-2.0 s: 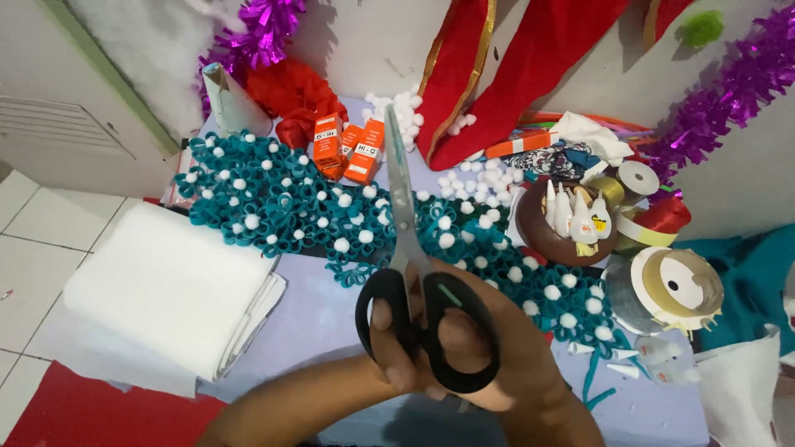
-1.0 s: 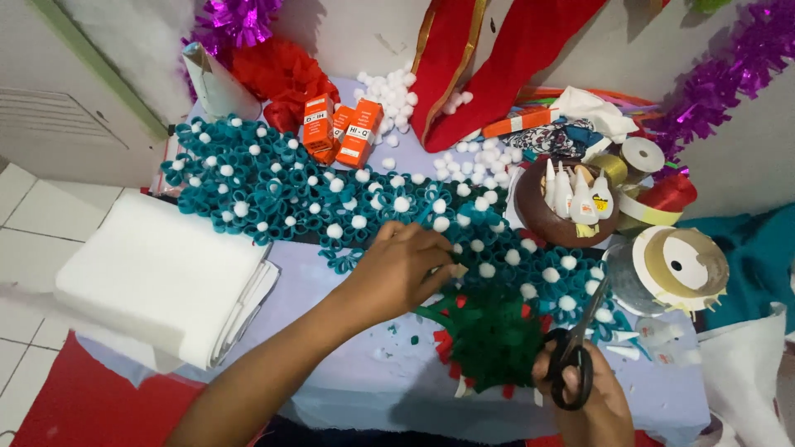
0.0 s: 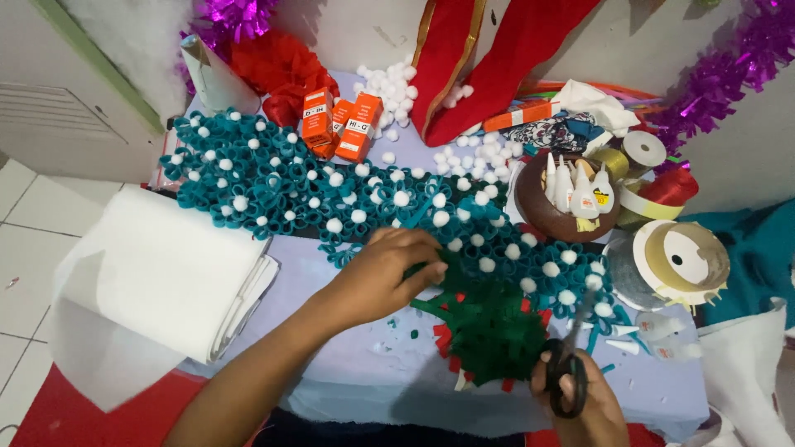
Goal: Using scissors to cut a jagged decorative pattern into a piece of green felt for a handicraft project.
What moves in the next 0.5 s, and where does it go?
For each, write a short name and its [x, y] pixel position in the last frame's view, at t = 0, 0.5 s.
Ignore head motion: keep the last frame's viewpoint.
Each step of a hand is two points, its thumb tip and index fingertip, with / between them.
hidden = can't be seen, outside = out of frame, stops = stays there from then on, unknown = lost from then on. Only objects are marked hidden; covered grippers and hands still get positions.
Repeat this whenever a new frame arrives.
black-handled scissors: [569, 349] [508, 373]
green felt piece: [455, 283] [433, 287]
right hand: [564, 369]/[545, 355] [507, 413]/[494, 378]

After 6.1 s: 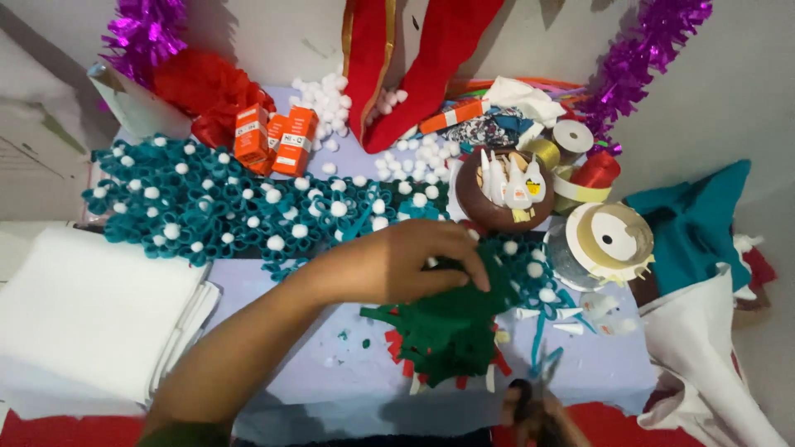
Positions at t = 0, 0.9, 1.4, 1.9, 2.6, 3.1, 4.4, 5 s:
black-handled scissors: [534, 400] [458, 379] [457, 376] [456, 373] [455, 375] [454, 370] stops
green felt piece: [455, 302] [393, 335] [395, 329] [393, 328] [394, 323] [392, 325] [401, 334] [402, 330]
left hand: [465, 276]/[488, 290] [413, 319]/[450, 306] [414, 312]/[449, 293] [413, 310]/[449, 290] [413, 305]/[447, 284] [412, 308]/[448, 288] [419, 323]/[456, 295] [419, 320]/[451, 298]
right hand: [531, 397]/[508, 392] [459, 388]/[441, 393] [463, 397]/[437, 394] [462, 391]/[440, 395] [461, 393]/[437, 399] [465, 398]/[442, 394] [464, 389]/[443, 393] [462, 386]/[444, 397]

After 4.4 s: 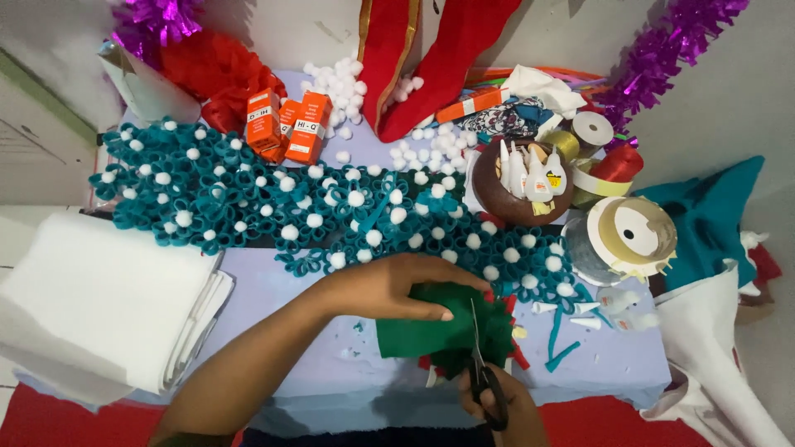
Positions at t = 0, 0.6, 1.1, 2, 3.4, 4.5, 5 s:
black-handled scissors: [478, 361] [479, 358] [481, 359] [481, 358] [498, 382] [474, 373] [482, 374]
green felt piece: [430, 325] [431, 321] [435, 332] [430, 332] [406, 315] [427, 305] [430, 305]
left hand: [449, 314]/[486, 286] [449, 311]/[481, 289] [452, 322]/[490, 296] [448, 325]/[487, 295] [426, 319]/[461, 266] [441, 312]/[467, 242] [442, 295]/[456, 282]
right hand: [483, 380]/[459, 383] [482, 376]/[461, 387] [483, 374]/[460, 382] [483, 369]/[463, 381] [520, 399]/[486, 402] [477, 405]/[460, 395] [486, 393]/[464, 393]

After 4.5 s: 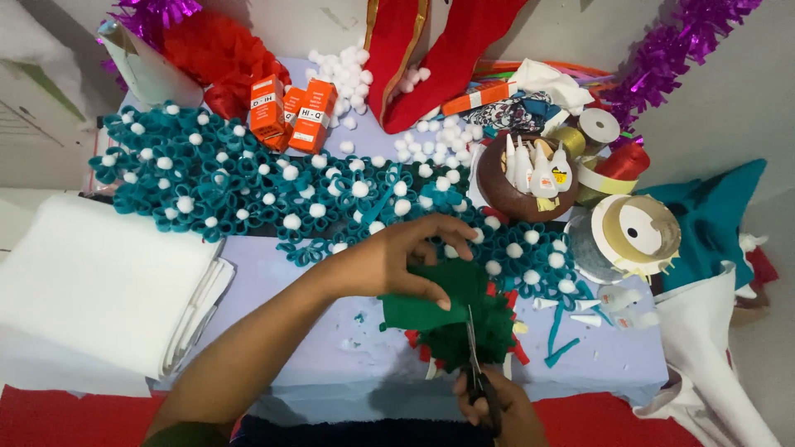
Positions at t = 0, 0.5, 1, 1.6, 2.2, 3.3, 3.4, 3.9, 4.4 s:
green felt piece: [434, 298] [436, 298] [437, 296] [441, 290] [437, 312] [440, 313] [440, 313] [438, 309] [438, 315]
left hand: [448, 304]/[476, 236] [449, 288]/[463, 276] [448, 281]/[470, 266] [449, 270]/[469, 252] [451, 299]/[472, 282] [450, 304]/[481, 281] [450, 304]/[481, 281] [449, 299]/[480, 274] [451, 304]/[481, 282]
right hand: [478, 399]/[460, 389] [488, 388]/[465, 387] [486, 381]/[468, 390] [481, 383]/[460, 385] [493, 398]/[463, 383] [492, 384]/[464, 380] [492, 382]/[465, 382] [488, 379]/[468, 382] [484, 380]/[461, 382]

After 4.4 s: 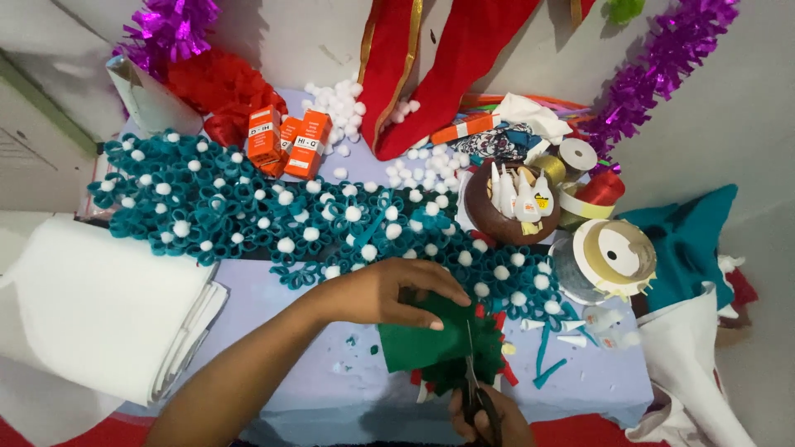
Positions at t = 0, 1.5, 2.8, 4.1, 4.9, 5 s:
green felt piece: [427, 337] [428, 343] [429, 344] [436, 334] [428, 291] [437, 288]
left hand: [439, 326]/[468, 304] [441, 334]/[474, 307] [443, 338]/[477, 310] [438, 327]/[452, 319] [426, 269]/[442, 261] [431, 281]/[452, 262]
right hand: [473, 402]/[452, 405] [479, 392]/[453, 398] [473, 380]/[454, 396] [481, 378]/[459, 389] [480, 395]/[447, 383] [484, 389]/[446, 390]

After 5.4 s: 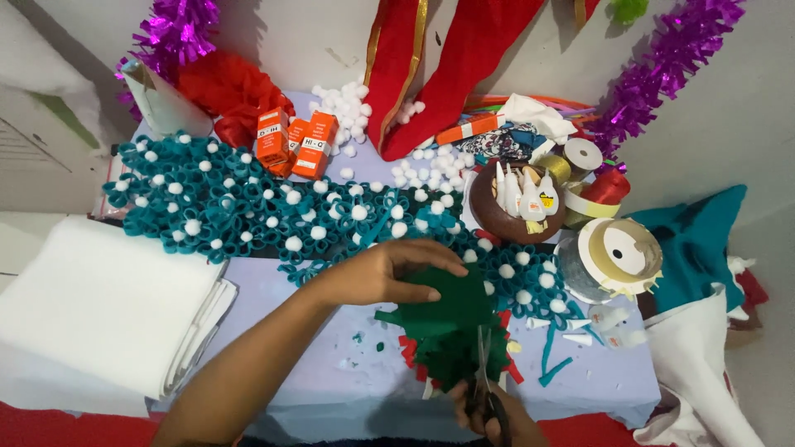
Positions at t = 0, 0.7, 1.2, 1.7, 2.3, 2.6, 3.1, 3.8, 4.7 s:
green felt piece: [443, 302] [444, 312] [441, 307] [439, 301] [442, 318] [442, 324] [442, 327] [442, 325] [441, 334]
left hand: [436, 296]/[463, 273] [437, 309]/[467, 285] [437, 305]/[466, 280] [435, 297]/[463, 273] [437, 314]/[468, 288] [438, 321]/[472, 297] [438, 324]/[471, 301] [439, 322]/[473, 293] [438, 340]/[478, 305]
right hand: [494, 405]/[454, 393] [491, 398]/[462, 401] [496, 397]/[467, 399] [493, 394]/[474, 396] [493, 408]/[465, 405] [490, 406]/[465, 394] [485, 396]/[466, 400] [490, 404]/[458, 398] [488, 390]/[462, 398]

